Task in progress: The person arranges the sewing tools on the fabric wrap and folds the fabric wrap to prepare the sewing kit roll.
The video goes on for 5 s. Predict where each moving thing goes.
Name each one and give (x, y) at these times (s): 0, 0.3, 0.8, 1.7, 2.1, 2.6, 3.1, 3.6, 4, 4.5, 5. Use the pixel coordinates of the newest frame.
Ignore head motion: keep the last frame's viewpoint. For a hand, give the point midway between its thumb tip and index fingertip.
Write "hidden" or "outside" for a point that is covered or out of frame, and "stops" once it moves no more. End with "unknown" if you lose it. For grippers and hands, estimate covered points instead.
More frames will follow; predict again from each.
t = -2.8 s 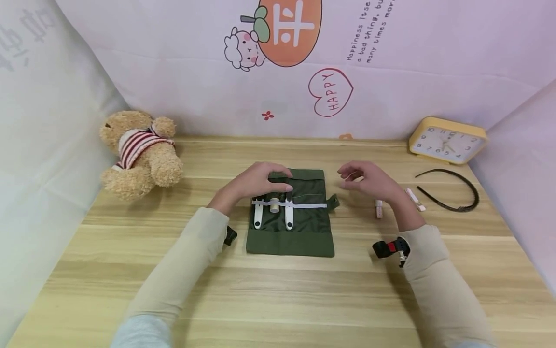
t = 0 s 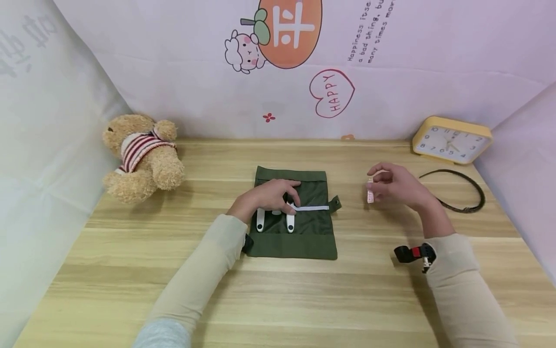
pink and white stick-shaped sewing tool: (370, 190) (360, 187) (336, 182) (305, 188) (303, 189) (301, 194) (302, 196) (301, 197) (301, 203) (302, 210) (303, 211)
right hand: (373, 180) (362, 177) (340, 172) (312, 180) (309, 181) (307, 186) (308, 188) (308, 188) (307, 193) stops

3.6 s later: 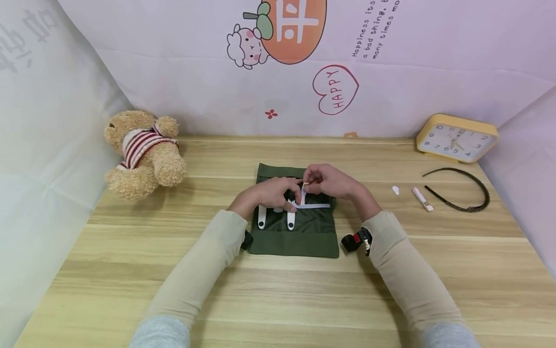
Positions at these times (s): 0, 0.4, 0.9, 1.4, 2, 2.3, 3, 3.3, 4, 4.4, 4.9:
pink and white stick-shaped sewing tool: (303, 195) (303, 201) (304, 208) stops
small white needle threader: (396, 190) (396, 190) (396, 190) (396, 190) (396, 190) (396, 190) (396, 190) (396, 190) (396, 187) (395, 186) (379, 182)
left hand: (302, 208) (302, 208) (302, 209) (303, 209) (311, 199) (315, 198) (315, 202) stops
right hand: (310, 186) (309, 191) (309, 198) (308, 195) (336, 177) (356, 178) (396, 180) (401, 185) (398, 190) (396, 181) (382, 176)

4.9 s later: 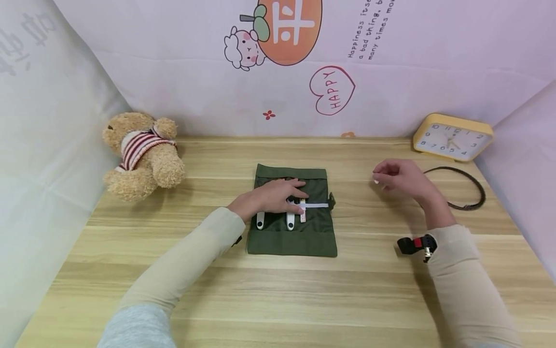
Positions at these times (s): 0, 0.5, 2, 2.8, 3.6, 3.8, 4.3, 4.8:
small white needle threader: (376, 181) (362, 179) (322, 184) (313, 188) (313, 189) (313, 189) (311, 194) (312, 199)
right hand: (379, 175) (366, 174) (327, 182) (319, 185) (319, 186) (319, 185) (318, 190) (319, 197)

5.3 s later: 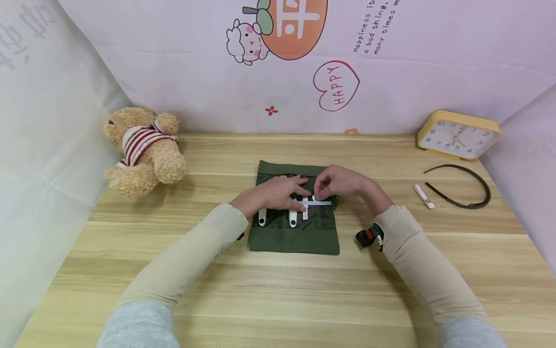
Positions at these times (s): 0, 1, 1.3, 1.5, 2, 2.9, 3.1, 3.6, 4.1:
right hand: (321, 197) (335, 183) (353, 181) (366, 178) (388, 178) (420, 179) (419, 180) (417, 186) (416, 189)

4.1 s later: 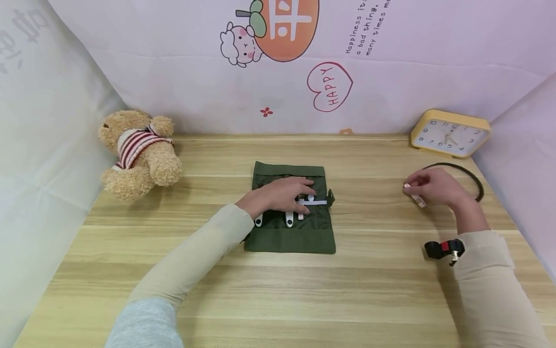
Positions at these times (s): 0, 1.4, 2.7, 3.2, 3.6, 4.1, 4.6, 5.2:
white stick-shaped sewing tool with gold band: (415, 195) (372, 182) (323, 184) (322, 189) (320, 192) (320, 200) stops
right hand: (410, 187) (374, 170) (331, 175) (328, 178) (326, 182) (325, 189) (324, 192) (327, 188)

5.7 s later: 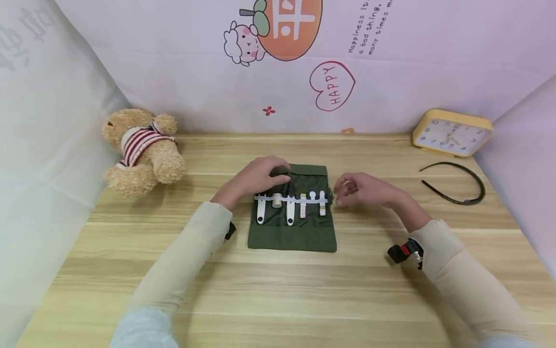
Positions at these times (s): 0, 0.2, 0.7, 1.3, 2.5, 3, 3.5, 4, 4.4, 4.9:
green fabric tool wrap: (292, 206) (292, 206) (292, 206) (291, 205) (289, 197) (292, 191) stops
pink and white stick-shaped sewing tool: (303, 206) (303, 206) (303, 206) (303, 206) (299, 193) (300, 182) (300, 177) (297, 178) (292, 177) (289, 178)
small white needle threader: (313, 195) (313, 195) (313, 195) (313, 195) (306, 181) (301, 170) (296, 165) (291, 167) (285, 167) (281, 169)
white stick-shaped sewing tool with gold band: (322, 203) (322, 203) (322, 203) (322, 203) (317, 185) (313, 171) (307, 163) (302, 164) (294, 161) (289, 163)
left hand: (296, 175) (280, 163) (266, 159) (267, 164) (254, 170) (252, 175) (249, 186) (249, 200) (251, 210) (251, 217)
right hand: (341, 197) (343, 207) (340, 226) (329, 239) (337, 219) (344, 197) (346, 178) (344, 169) (338, 161) (332, 161)

